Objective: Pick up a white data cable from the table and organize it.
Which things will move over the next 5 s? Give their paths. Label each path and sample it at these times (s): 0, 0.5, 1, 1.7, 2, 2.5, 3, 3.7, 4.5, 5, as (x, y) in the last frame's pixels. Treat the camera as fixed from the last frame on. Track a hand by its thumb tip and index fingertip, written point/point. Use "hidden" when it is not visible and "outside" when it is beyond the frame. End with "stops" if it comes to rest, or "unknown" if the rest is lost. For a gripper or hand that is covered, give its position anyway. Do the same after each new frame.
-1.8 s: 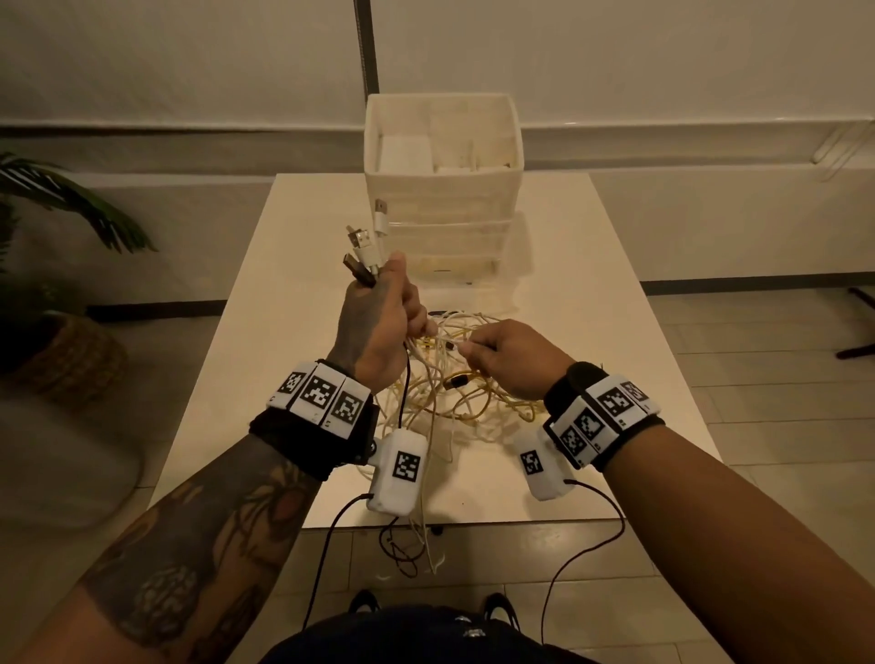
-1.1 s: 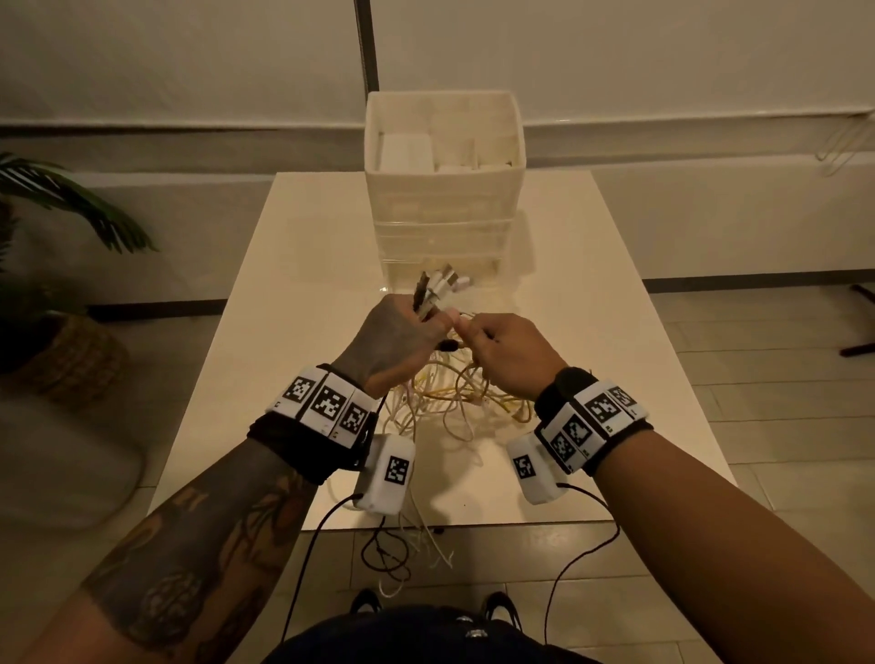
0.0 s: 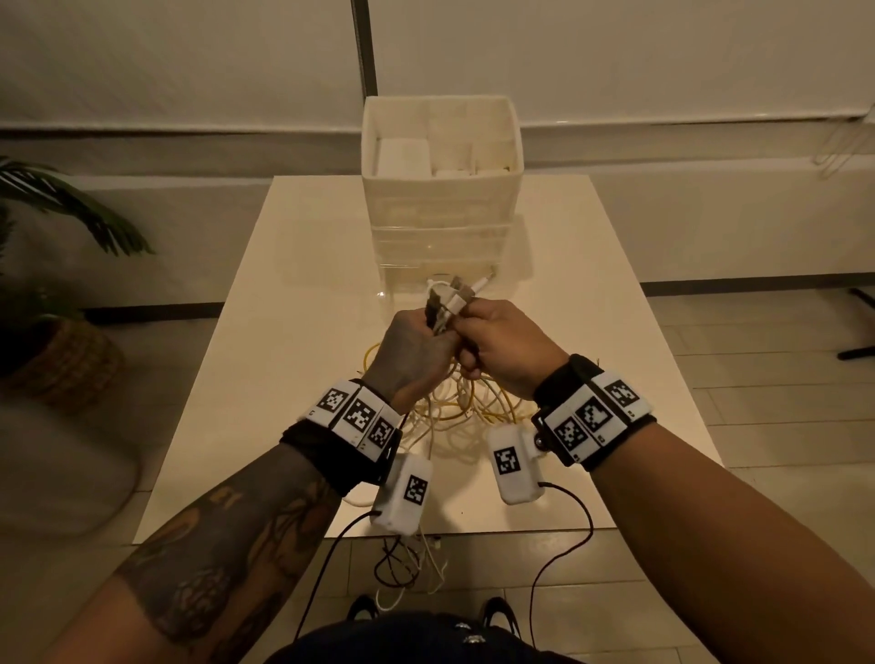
bundle of USB cables: (443, 307) (415, 294) (426, 313) (397, 283) (406, 280) (441, 299) (433, 285) (402, 290) (418, 296) (438, 303)
white data cable: (462, 309) (453, 352) (477, 330) (477, 303) (477, 295) (466, 292) (453, 316) (476, 306) (453, 312) (459, 303)
left hand: (461, 329)/(468, 342) (434, 307)/(442, 327) (442, 321)/(448, 343) (415, 289)/(421, 312) (425, 283)/(428, 310) (461, 309)/(463, 320) (453, 296)/(455, 314) (417, 292)/(413, 322) (430, 307)/(426, 333) (452, 315)/(447, 338)
right hand: (458, 318)/(435, 327) (462, 351)/(470, 379) (479, 340)/(496, 347) (495, 322)/(497, 325) (494, 299)/(499, 323) (468, 294)/(473, 314) (457, 328)/(442, 332) (513, 305)/(511, 319) (459, 302)/(479, 338) (461, 307)/(450, 321)

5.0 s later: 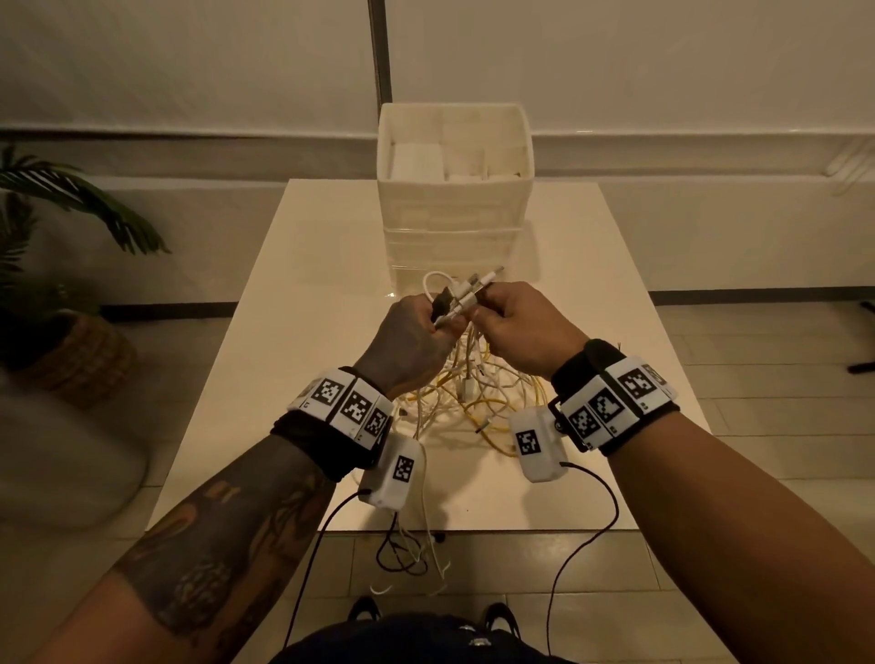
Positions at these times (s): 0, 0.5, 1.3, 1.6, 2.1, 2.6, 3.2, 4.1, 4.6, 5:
bundle of USB cables: (450, 301) (399, 271) (436, 295) (441, 297) (391, 280) (381, 280) (372, 256) (362, 279) (362, 289) (333, 279)
white data cable: (470, 301) (463, 303) (449, 246) (462, 249) (465, 327) (435, 397) (411, 468) hidden hidden hidden
left hand: (463, 313)/(458, 334) (417, 271)/(417, 297) (470, 310)/(475, 324) (467, 314)/(460, 327) (406, 295)/(406, 304) (399, 298)/(401, 303) (389, 252)/(389, 282) (376, 269)/(380, 314) (375, 286)/(376, 320) (343, 272)/(354, 306)
right hand: (471, 305)/(461, 319) (500, 327)/(505, 353) (455, 284)/(460, 307) (470, 304)/(465, 302) (450, 375)/(452, 385) (428, 445)/(434, 459) (425, 529)/(438, 537) (510, 429)/(519, 430) (467, 419)/(460, 426) (457, 401)/(451, 393)

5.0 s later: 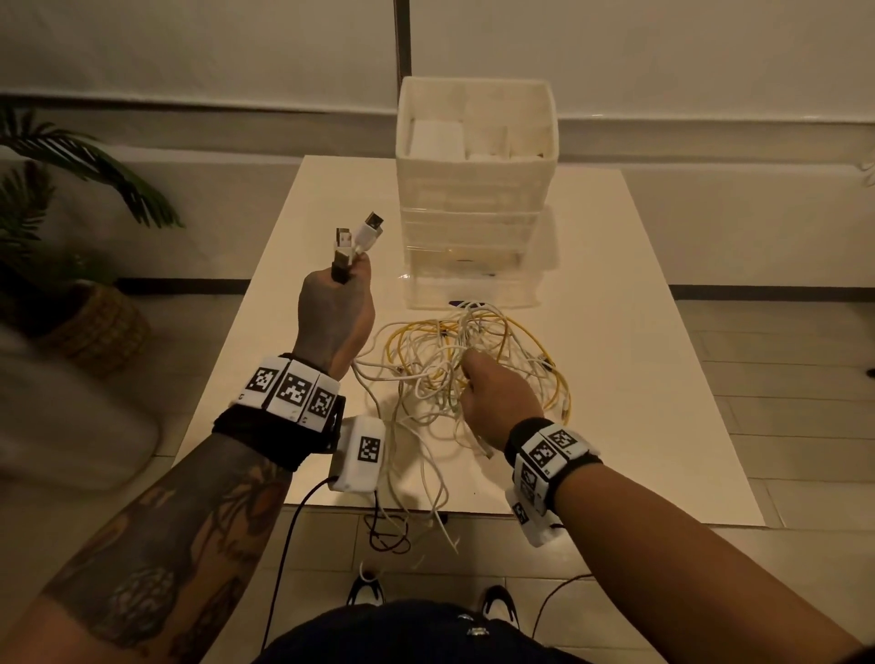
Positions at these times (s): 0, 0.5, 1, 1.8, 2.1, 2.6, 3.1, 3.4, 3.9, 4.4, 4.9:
bundle of USB cables: (350, 255) (352, 253) (348, 254) (409, 270) (364, 244) (432, 280) (434, 274) (426, 274) (424, 264) (378, 249) (449, 285)
white data cable: (462, 372) (460, 375) (467, 317) (459, 298) (444, 301) (472, 304) (484, 290) (490, 269) (469, 283) (481, 284) (496, 300)
left hand: (361, 248)/(370, 282) (360, 248)/(370, 279) (364, 249)/(373, 286) (436, 259)/(463, 292) (398, 234)/(405, 275) (450, 278)/(447, 315) (446, 268)/(442, 307) (446, 271)/(438, 308) (453, 269)/(459, 288) (404, 249)/(410, 275) (481, 289)/(473, 299)
right hand: (470, 384)/(464, 376) (476, 384)/(465, 379) (487, 324)/(509, 362) (438, 301)/(449, 337) (459, 319)/(468, 347) (473, 308)/(497, 340) (486, 294)/(519, 322) (500, 273)/(535, 305) (463, 307)/(461, 328) (523, 302)/(533, 330) (482, 303)/(475, 323)

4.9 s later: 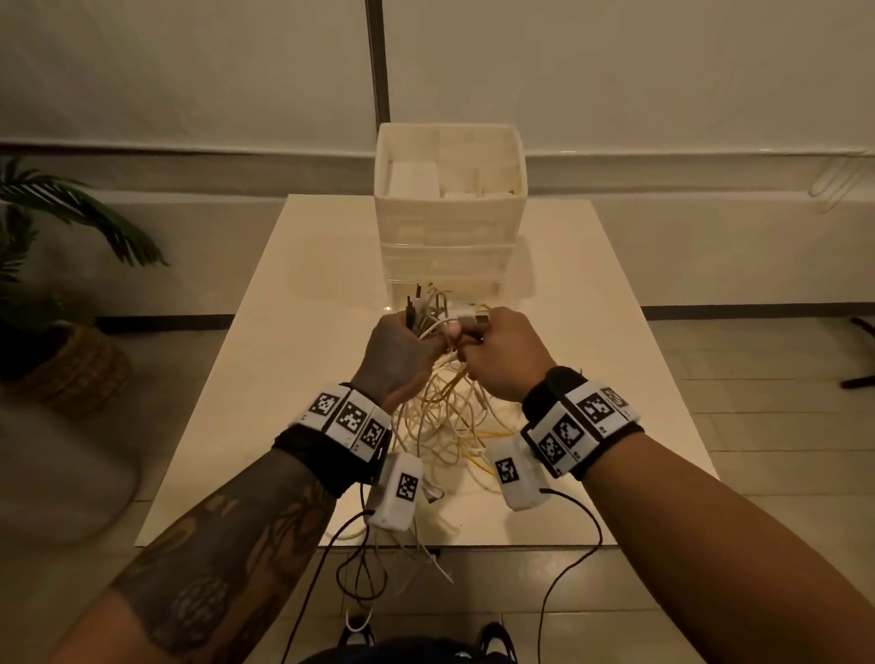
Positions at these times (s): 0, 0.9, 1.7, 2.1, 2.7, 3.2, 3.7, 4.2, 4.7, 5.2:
bundle of USB cables: (427, 318) (398, 304) (416, 296) (363, 273) (423, 318) (381, 273) (423, 321) (415, 311) (355, 269) (420, 308)
white data cable: (455, 340) (474, 280) (448, 326) (439, 322) (452, 327) (442, 326) (454, 326) (440, 345) (446, 310) (449, 314)
left hand: (457, 321)/(450, 330) (435, 315)/(420, 319) (439, 300)/(446, 309) (394, 277)/(398, 282) (450, 326)/(451, 332) (418, 275)/(415, 280) (448, 330)/(442, 341) (452, 321)/(449, 335) (392, 278)/(392, 283) (449, 312)/(449, 327)
right hand: (459, 334)/(453, 354) (492, 302)/(484, 324) (458, 329)/(451, 353) (474, 338)/(482, 363) (454, 327)/(456, 349) (470, 347)/(475, 377) (455, 321)/(464, 348) (447, 347)/(446, 367) (489, 332)/(490, 359) (464, 297)/(451, 317)

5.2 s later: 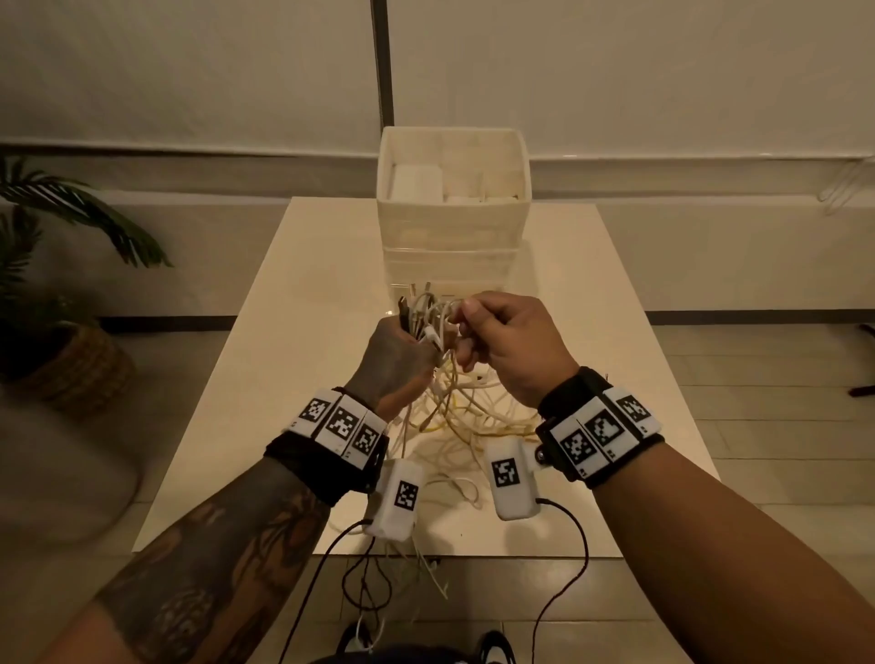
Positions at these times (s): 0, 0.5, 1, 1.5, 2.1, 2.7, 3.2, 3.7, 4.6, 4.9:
bundle of USB cables: (421, 315) (427, 312) (398, 306) (348, 291) (338, 295) (300, 288) (316, 293) (275, 267) (320, 312) (320, 308)
white data cable: (451, 322) (460, 323) (466, 270) (444, 272) (409, 432) (364, 393) (363, 386) (364, 481) hidden hidden
white data cable: hidden hidden hidden hidden hidden hidden hidden hidden (428, 426) (482, 316)
left hand: (451, 319)/(450, 334) (463, 321)/(456, 336) (434, 311)/(424, 322) (385, 296)/(384, 304) (354, 284)/(371, 312) (333, 286)/(332, 310) (358, 294)/(343, 317) (307, 270)/(306, 289) (342, 306)/(341, 341) (342, 297)/(350, 340)
right hand: (466, 304)/(453, 324) (473, 315)/(460, 318) (490, 271)/(484, 278) (488, 301)/(486, 316) (418, 483)/(426, 501) (445, 434)/(450, 447) (386, 407)/(400, 428) (391, 524)/(399, 537) (429, 425)/(445, 444) (504, 323)/(502, 346)

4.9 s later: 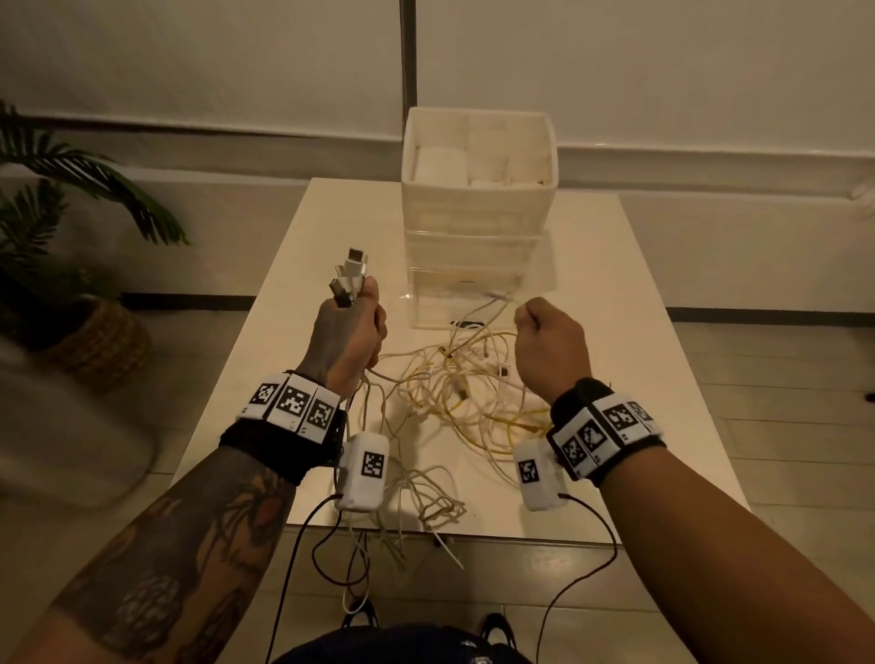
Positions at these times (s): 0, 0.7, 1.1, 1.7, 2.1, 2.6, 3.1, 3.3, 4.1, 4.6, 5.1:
bundle of USB cables: (347, 285) (402, 290) (386, 279) (421, 294) (384, 281) (387, 275) (385, 277) (381, 276) (378, 272) (402, 290) (433, 295)
white data cable: (506, 300) (472, 277) (429, 315) (457, 304) (460, 297) (454, 332) (466, 322) (466, 321) (462, 321) (477, 281) (459, 349)
left hand: (368, 275)/(376, 317) (427, 285)/(444, 316) (409, 275)/(424, 304) (471, 335)/(460, 333) (420, 290)/(427, 303) (424, 290)/(421, 303) (413, 282)/(405, 301) (412, 285)/(401, 303) (409, 295)/(412, 299) (429, 307)/(426, 322) (472, 301)/(458, 325)
right hand: (528, 308)/(525, 330) (479, 291)/(473, 310) (437, 327)/(436, 351) (461, 313)/(461, 331) (492, 319)/(488, 341) (484, 332)/(496, 357) (528, 327)/(518, 326) (537, 332)/(520, 325) (526, 350)/(508, 355) (507, 283)/(518, 323) (460, 338)/(443, 337)

